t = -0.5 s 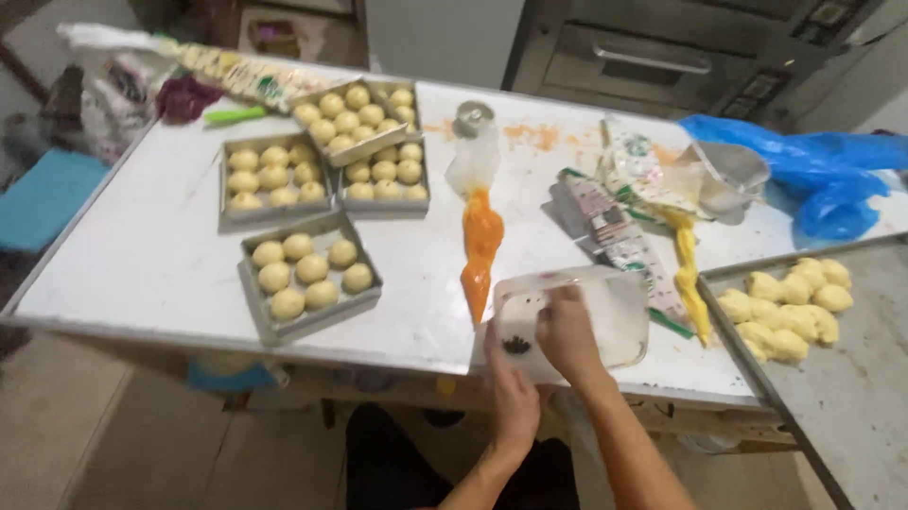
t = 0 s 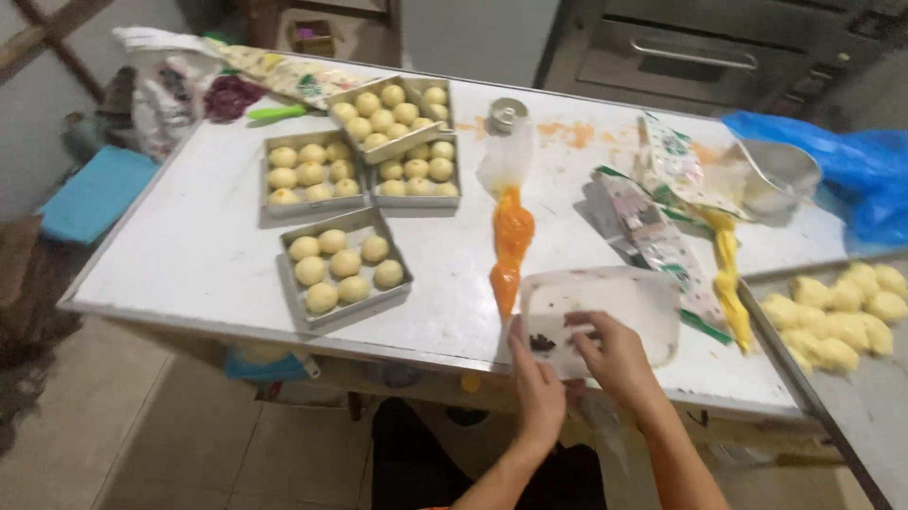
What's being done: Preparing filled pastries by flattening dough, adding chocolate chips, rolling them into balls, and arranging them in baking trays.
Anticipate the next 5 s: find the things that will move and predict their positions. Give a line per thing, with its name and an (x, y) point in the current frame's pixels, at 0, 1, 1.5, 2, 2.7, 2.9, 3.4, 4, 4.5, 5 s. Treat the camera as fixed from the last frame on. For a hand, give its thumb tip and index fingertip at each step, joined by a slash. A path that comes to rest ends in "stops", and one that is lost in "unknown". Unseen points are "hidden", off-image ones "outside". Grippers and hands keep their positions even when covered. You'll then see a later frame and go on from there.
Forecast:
clear plastic container: (599, 322) (622, 327) (622, 327) (622, 327) (622, 327) (622, 327) (622, 327) (622, 327) (628, 331) (631, 321)
piece of yellow dough: hidden hidden (768, 319) (718, 262) (535, 375) (520, 372) (532, 438) (525, 374) (557, 296) (559, 296)
right hand: (578, 337)/(563, 323) (899, 384)/outside (767, 315)/(759, 303) (746, 253)/(742, 241) (567, 368)/(530, 363) (520, 392)/(521, 366) (547, 439)/(541, 433) (586, 425)/(593, 376) (577, 322)/(571, 309) (560, 343)/(550, 346)

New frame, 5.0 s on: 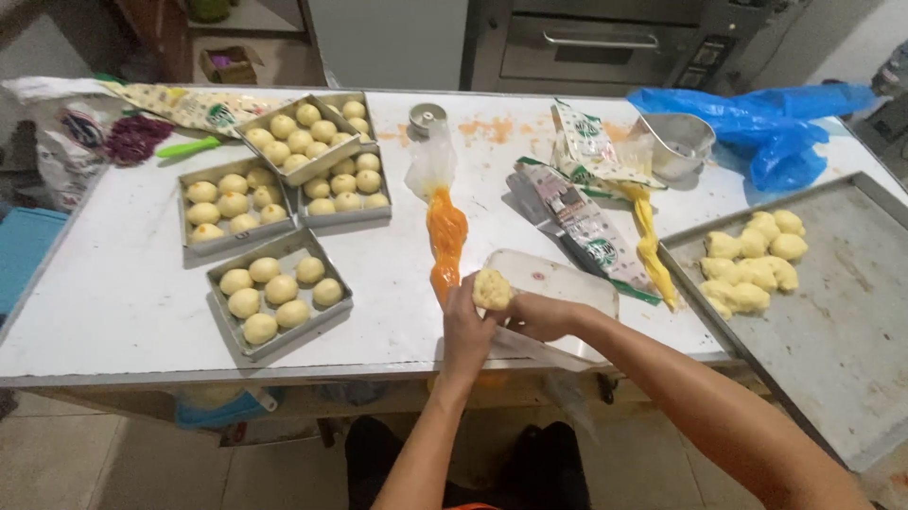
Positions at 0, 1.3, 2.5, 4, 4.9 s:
piece of yellow dough: (492, 290) (525, 300) (533, 330) (507, 368) (500, 398)
clump of chocolate chips: hidden (527, 294) (531, 335) hidden hidden
left hand: (506, 305)/(482, 273) (540, 315)/(531, 279) (539, 338)/(551, 305) (503, 386)/(508, 343) (503, 417)/(505, 368)
right hand: (502, 334)/(494, 339) (541, 299)/(530, 284) (550, 316)/(559, 310) (529, 390)/(526, 375) (508, 419)/(511, 375)

